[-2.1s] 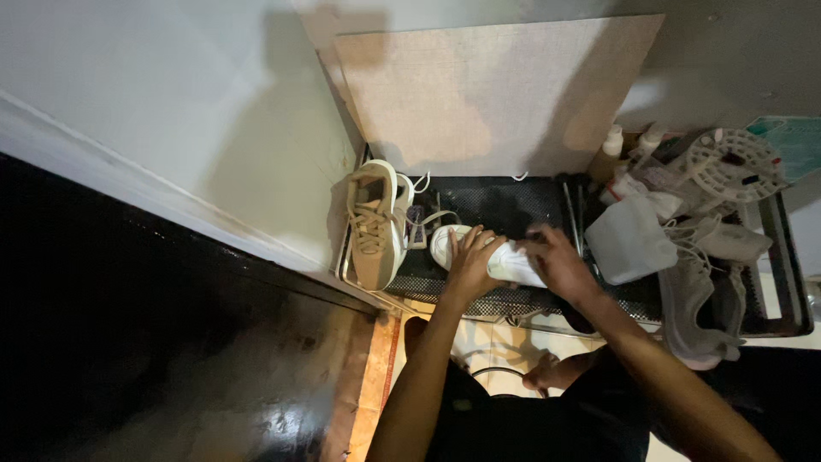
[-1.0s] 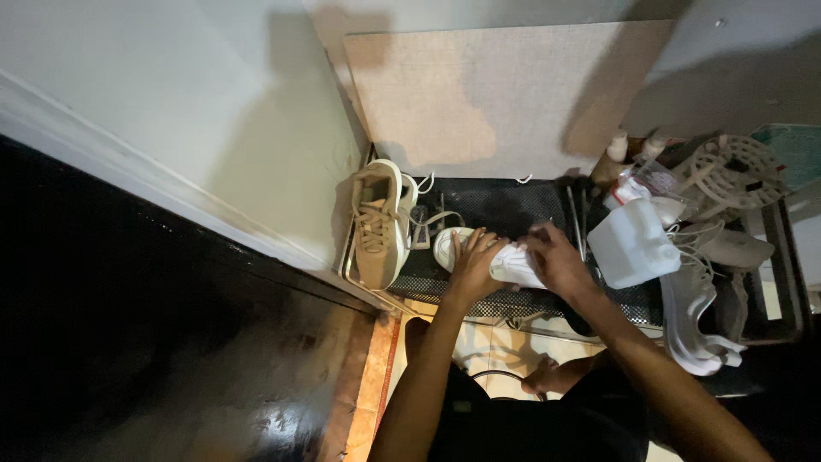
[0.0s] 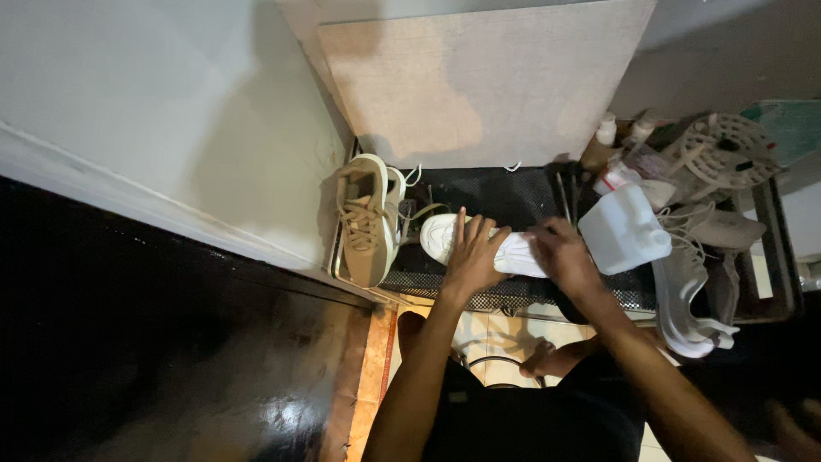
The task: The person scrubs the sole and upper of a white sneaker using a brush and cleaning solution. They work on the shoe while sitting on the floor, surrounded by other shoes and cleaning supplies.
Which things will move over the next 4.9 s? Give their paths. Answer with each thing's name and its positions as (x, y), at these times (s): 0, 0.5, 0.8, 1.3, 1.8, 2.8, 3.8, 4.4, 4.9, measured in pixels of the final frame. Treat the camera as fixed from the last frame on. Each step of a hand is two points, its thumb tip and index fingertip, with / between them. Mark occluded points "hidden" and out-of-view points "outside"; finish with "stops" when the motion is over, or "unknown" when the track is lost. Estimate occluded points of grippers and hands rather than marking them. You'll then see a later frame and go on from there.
right hand: (531, 240)/(529, 236) (525, 238)/(522, 236) (519, 247)/(521, 244) (516, 260)/(515, 260) (513, 247)/(509, 246) (531, 242)/(524, 239) (529, 239)/(523, 237) (529, 247)/(519, 245) (525, 246)/(517, 242)

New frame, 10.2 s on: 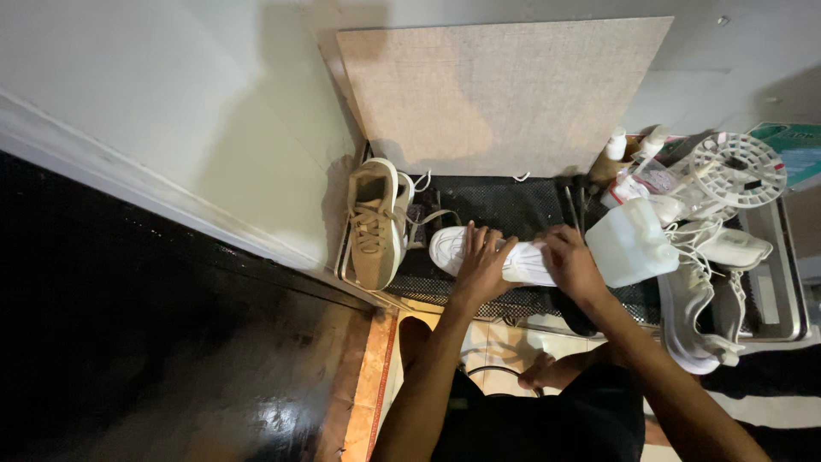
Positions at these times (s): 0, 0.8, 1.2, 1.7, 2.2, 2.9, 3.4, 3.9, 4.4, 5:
small white cleaning wad: hidden hidden (527, 249) hidden hidden hidden (555, 243) (540, 253) (531, 252) (543, 242)
left hand: (519, 287)/(516, 241) (518, 288)/(516, 241) (515, 285)/(514, 241) (516, 285)/(514, 239) (517, 284)/(515, 240) (515, 283)/(508, 237) (509, 278)/(501, 230) (527, 280)/(517, 234) stops
right hand: (541, 248)/(537, 247) (546, 249)/(536, 245) (534, 256)/(532, 257) (538, 245)/(536, 242) (529, 247)/(528, 243) (539, 246)/(541, 243) (550, 249)/(555, 242) (542, 259)/(539, 251) (535, 258)/(528, 251) (543, 250)/(540, 237)

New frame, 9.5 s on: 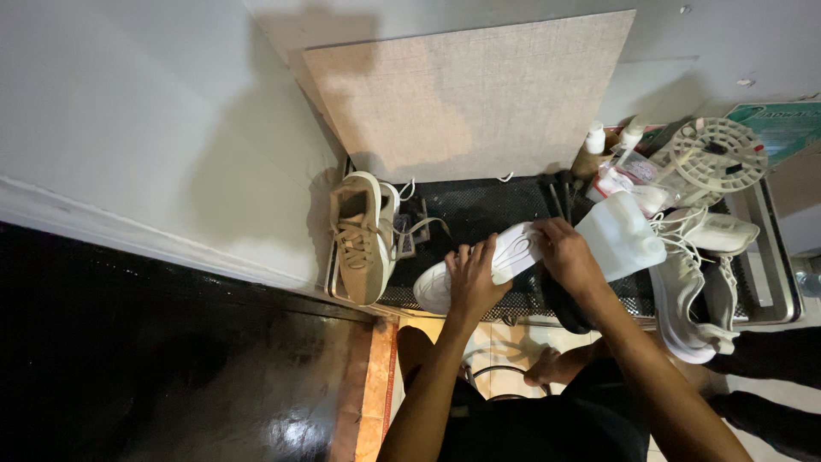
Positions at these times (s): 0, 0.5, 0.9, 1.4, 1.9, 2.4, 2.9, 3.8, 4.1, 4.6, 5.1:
white-soled sneaker: (481, 266) (482, 266) (481, 267) (482, 265) (481, 267) (483, 266) (483, 266) (485, 267) (485, 267) (481, 261) (480, 246)
left hand: (507, 283)/(494, 237) (507, 282)/(497, 236) (504, 283)/(496, 235) (504, 283)/(495, 236) (503, 283)/(495, 235) (505, 280)/(495, 233) (509, 279)/(497, 232) (512, 283)/(498, 235) (512, 281)/(497, 236) (504, 280)/(500, 233) (496, 275)/(485, 218)
right hand: (535, 237)/(529, 230) (528, 239)/(523, 231) (523, 239)/(518, 230) (521, 239)/(516, 230) (524, 243)/(519, 232) (537, 237)/(533, 231) (542, 241)/(543, 236) (538, 250)/(540, 247) (544, 240)/(545, 237) (532, 238)/(530, 230) (532, 239)/(532, 234)

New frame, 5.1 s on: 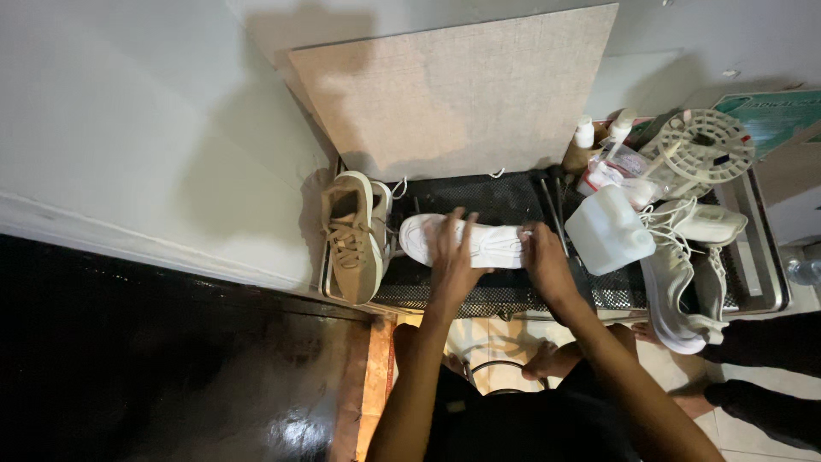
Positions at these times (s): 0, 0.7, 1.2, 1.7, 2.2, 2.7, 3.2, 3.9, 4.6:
white-soled sneaker: (472, 243) (468, 237) (467, 225) (471, 224) (479, 227) (488, 227) (487, 228) (491, 228) (499, 227)
translucent white plastic jug: (608, 231) (608, 231) (608, 231) (608, 231) (608, 231) (608, 231) (608, 231) (617, 231) (623, 209)
small white cleaning wad: (525, 234) (529, 240) (521, 255) (537, 244) (610, 234) hidden hidden hidden hidden
left hand: (489, 272)/(475, 215) (464, 247)/(425, 247) (484, 236)/(444, 220) (477, 227)/(443, 217) (492, 230)/(451, 212) (501, 232)/(463, 212) (500, 233)/(462, 214) (505, 232)/(463, 214) (511, 232)/(472, 209)
right hand: (523, 235)/(524, 230) (527, 242)/(528, 237) (518, 255)/(522, 251) (535, 242)/(533, 237) (611, 239)/(612, 228) (641, 248)/(638, 240) (626, 249)/(636, 234) (595, 253)/(646, 234) (614, 233)/(697, 217)

